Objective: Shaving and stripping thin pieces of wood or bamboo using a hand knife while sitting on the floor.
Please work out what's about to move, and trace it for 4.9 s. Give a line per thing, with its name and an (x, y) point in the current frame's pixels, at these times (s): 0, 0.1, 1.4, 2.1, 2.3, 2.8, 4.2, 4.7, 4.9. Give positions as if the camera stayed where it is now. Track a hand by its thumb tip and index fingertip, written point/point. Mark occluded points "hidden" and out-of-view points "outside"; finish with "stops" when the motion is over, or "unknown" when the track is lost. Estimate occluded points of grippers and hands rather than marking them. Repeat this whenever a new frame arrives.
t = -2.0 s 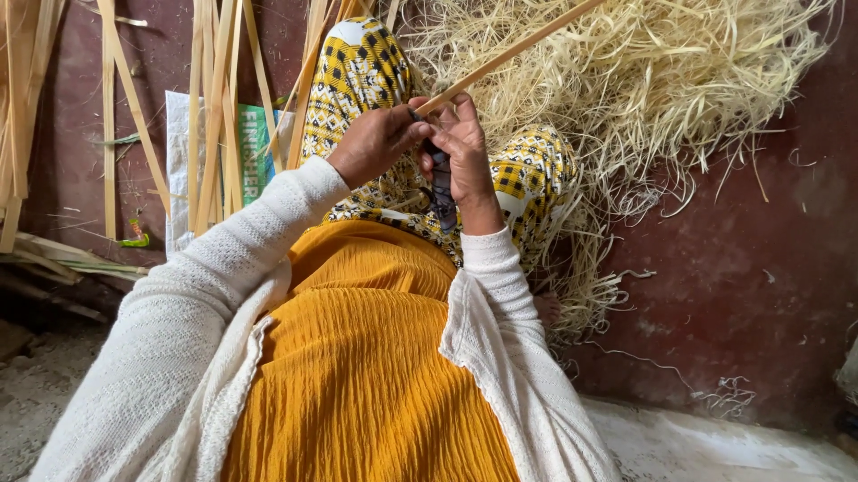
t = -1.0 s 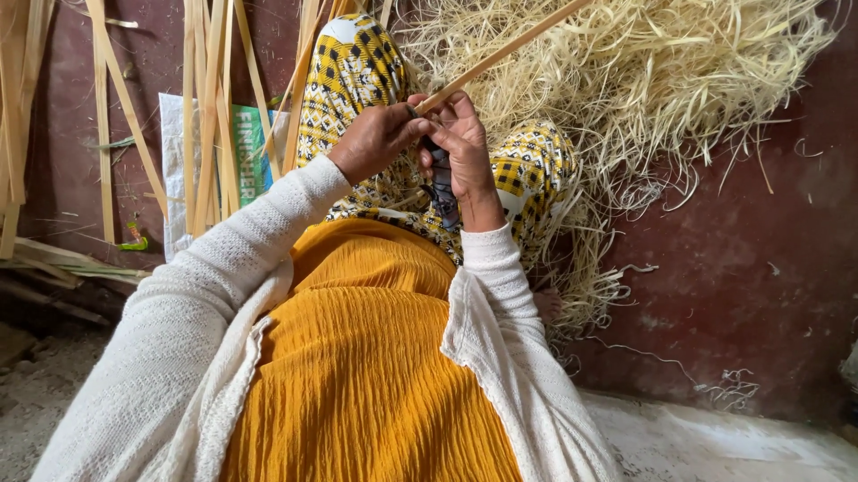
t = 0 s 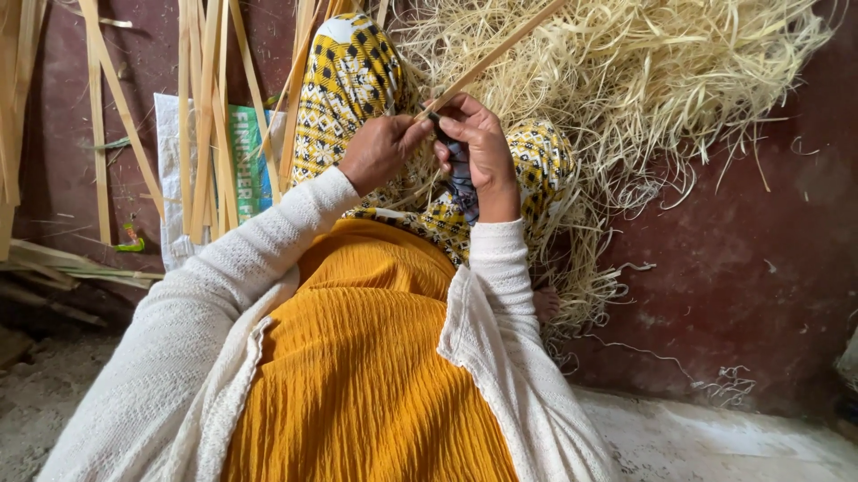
thin bamboo strip: (449, 94) (449, 93) (386, 152) (460, 78) (457, 77) (461, 82) (420, 129) (410, 155) (380, 152)
knife with dark wrapped handle: (457, 165) (459, 164) (591, 147) (454, 171) (445, 172) (443, 174) (479, 156) (521, 138) (569, 147)
left hand: (427, 121)/(409, 156) (424, 120)/(409, 156) (352, 177)/(345, 210) (412, 128)/(415, 135) (420, 135)/(422, 132) (430, 136)/(424, 148) (421, 146)/(400, 174) (381, 174)/(353, 209) (348, 176)/(331, 206)
right hand: (440, 119)/(442, 104) (441, 118)/(443, 103) (624, 101)/(633, 82) (444, 124)/(438, 104) (430, 126)/(430, 105) (430, 132)/(439, 100) (468, 105)/(474, 96) (524, 88)/(530, 84) (589, 99)/(598, 82)

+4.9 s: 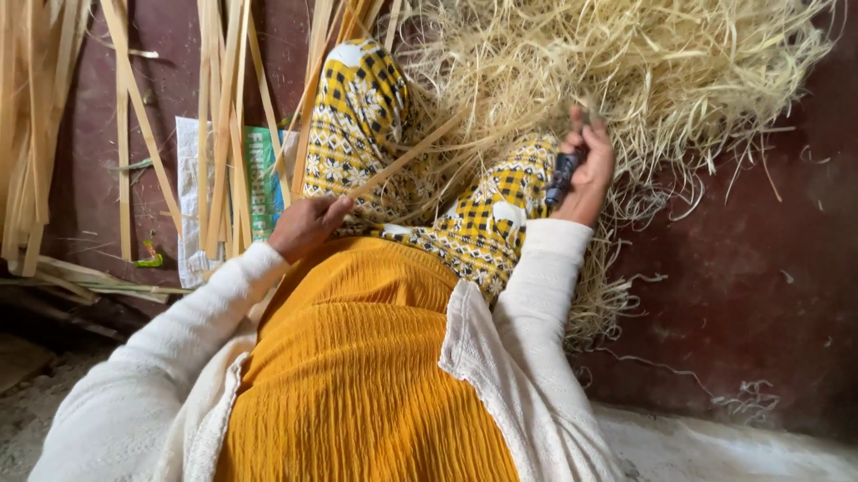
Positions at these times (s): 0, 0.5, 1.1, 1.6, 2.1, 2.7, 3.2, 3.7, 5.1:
thin bamboo strip: (382, 175) (455, 88) (456, 92) (459, 90) (460, 92) (437, 123) (421, 156) (418, 112) (472, 94)
knife with dark wrapped handle: (567, 166) (448, 182) (443, 185) (444, 183) (444, 183) (468, 171) (501, 161) (491, 173) (443, 190)
left hand: (351, 200)/(336, 229) (414, 136)/(421, 137) (436, 148)/(432, 141) (436, 140)/(417, 155) (438, 136)/(415, 155) (422, 141)/(408, 168) (391, 187)/(390, 201) (378, 155)/(385, 162) (437, 138)/(422, 154)
right hand: (585, 119)/(592, 104) (439, 136)/(438, 114) (433, 139)/(439, 115) (434, 137)/(432, 122) (440, 132)/(437, 126) (461, 121)/(465, 114) (507, 108)/(501, 86) (488, 122)/(488, 85) (435, 137)/(435, 128)

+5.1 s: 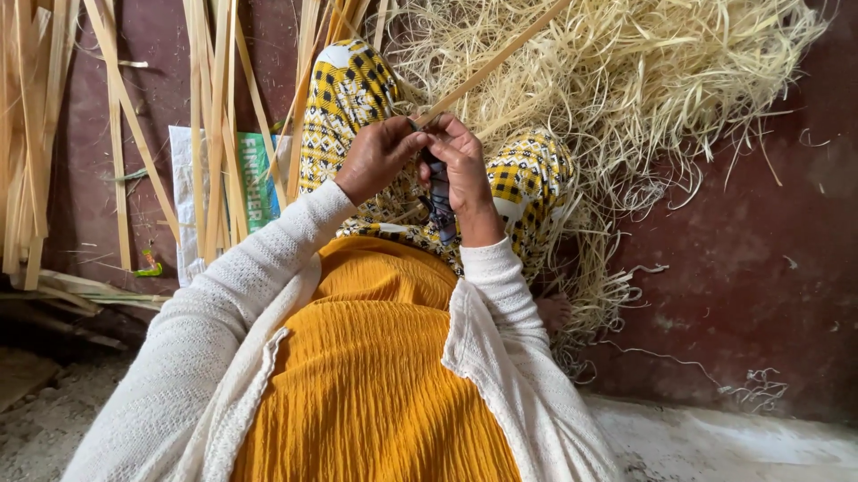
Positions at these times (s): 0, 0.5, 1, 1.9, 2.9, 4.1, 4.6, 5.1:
thin bamboo strip: (463, 88) (454, 98) (437, 141) (427, 133) (449, 114) (405, 171) (401, 131) (462, 93)
knife with dark wrapped handle: (438, 186) (440, 183) (498, 156) (463, 175) (453, 188) (498, 155) (504, 174) (446, 184)
left hand: (429, 135)/(415, 152) (429, 132)/(413, 151) (408, 167)/(398, 192) (402, 153)/(404, 174) (403, 151)/(400, 168) (366, 204)/(365, 221) (381, 153)/(389, 148) (418, 140)/(425, 151)
right hand: (428, 134)/(428, 124) (431, 134)/(430, 130) (504, 107)/(505, 103) (449, 130)/(453, 122) (433, 140)/(434, 128) (491, 109)/(496, 103) (500, 123)/(501, 110) (429, 142)/(429, 126)

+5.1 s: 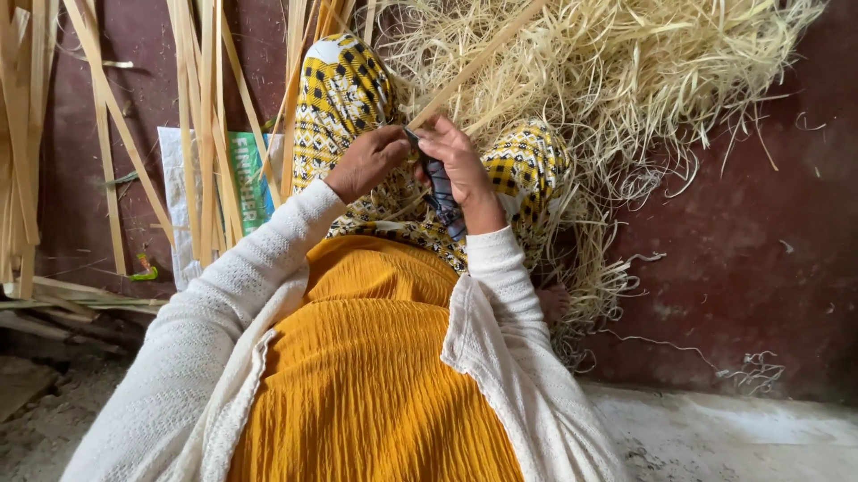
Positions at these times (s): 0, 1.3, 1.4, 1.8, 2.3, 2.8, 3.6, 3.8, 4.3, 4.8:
thin bamboo strip: (449, 88) (424, 124) (422, 130) (416, 147) (401, 168) (356, 171) (460, 101) (458, 103) (440, 121) (416, 145)
knife with dark wrapped handle: (437, 182) (455, 168) (458, 169) (485, 153) (503, 145) (528, 136) (433, 194) (434, 193) (437, 191) (453, 184)
left hand: (406, 139)/(414, 149) (408, 144)/(400, 178) (408, 147)/(401, 184) (395, 170)/(391, 204) (371, 195)/(362, 225) (315, 208)/(305, 242) (405, 149)/(403, 152) (401, 154)/(404, 149) (407, 148)/(398, 179) (401, 161)/(379, 197)
right hand: (418, 140)/(417, 123) (438, 120)/(439, 111) (442, 123)/(442, 114) (476, 102)/(475, 92) (497, 101)/(498, 95) (537, 91)/(546, 88) (418, 152)/(427, 136) (415, 155)/(420, 139) (416, 152)/(416, 143) (434, 144)/(436, 135)

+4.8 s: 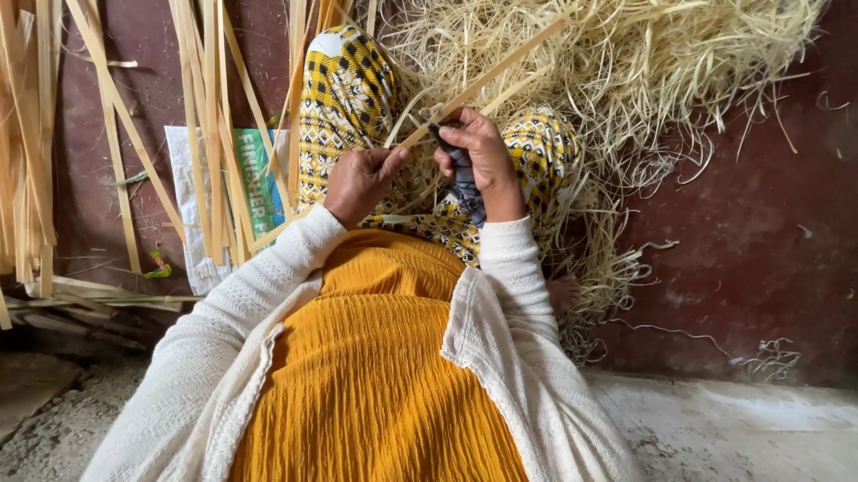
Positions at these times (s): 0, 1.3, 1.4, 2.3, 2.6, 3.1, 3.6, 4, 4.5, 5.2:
thin bamboo strip: (421, 131) (412, 96) (433, 95) (413, 131) (408, 144) (393, 125) (445, 100) (441, 104) (410, 138) (405, 150)
knife with dark wrapped handle: (460, 170) (469, 161) (448, 175) (469, 145) (483, 136) (522, 135) (432, 179) (439, 170) (451, 164) (475, 148)
left hand: (406, 148)/(386, 185) (376, 151)/(383, 164) (392, 144)/(397, 151) (383, 171)/(386, 189) (379, 183)/(383, 197) (351, 177)/(355, 183) (389, 154)/(391, 158) (394, 154)/(394, 162) (381, 169)/(387, 179) (366, 197)/(370, 203)
right hand: (440, 129)/(442, 120) (449, 112)/(442, 99) (424, 130)/(422, 118) (454, 106)/(454, 93) (471, 94)/(468, 82) (524, 74)/(520, 55) (403, 137)/(409, 128) (414, 131)/(423, 125) (428, 123)/(436, 118) (461, 103)/(463, 98)

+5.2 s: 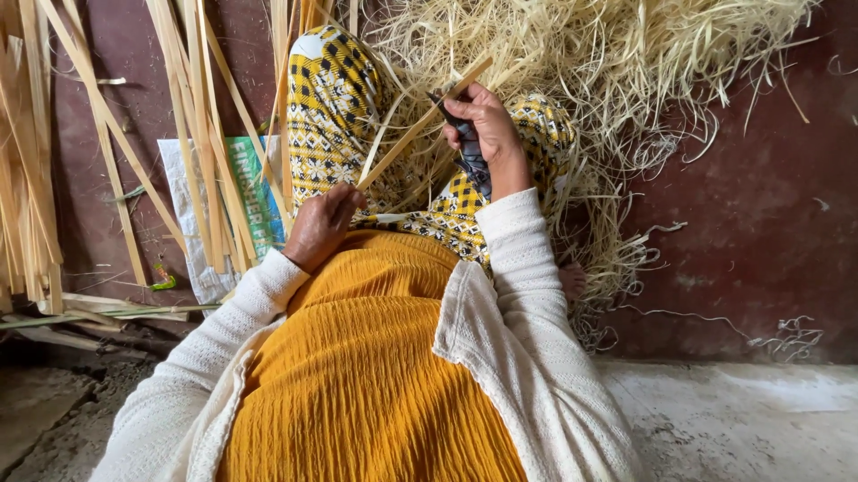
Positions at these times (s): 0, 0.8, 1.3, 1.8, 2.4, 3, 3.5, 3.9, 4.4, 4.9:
thin bamboo strip: (395, 150) (393, 121) (415, 106) (402, 130) (395, 142) (390, 156) (394, 122) (393, 145) (393, 156) (389, 164)
knife with dark wrapped handle: (466, 143) (469, 144) (436, 160) (456, 144) (468, 134) (492, 124) (454, 161) (439, 169) (458, 154) (472, 141)
left hand: (360, 200)/(364, 205) (361, 171)/(367, 184) (381, 155)/(386, 166) (378, 171)/(381, 184) (365, 192)/(369, 200) (351, 205)/(352, 218) (362, 156)/(382, 182) (367, 163)/(380, 191) (362, 179)/(374, 207) (352, 191)/(364, 219)
right hand: (450, 99)/(451, 94) (450, 96)/(438, 68) (408, 129)/(406, 115) (433, 108)/(428, 92) (449, 92)/(446, 78) (480, 71)/(475, 62) (433, 120)/(425, 97) (408, 138)/(411, 126) (431, 119)/(434, 106) (453, 104)/(447, 88)

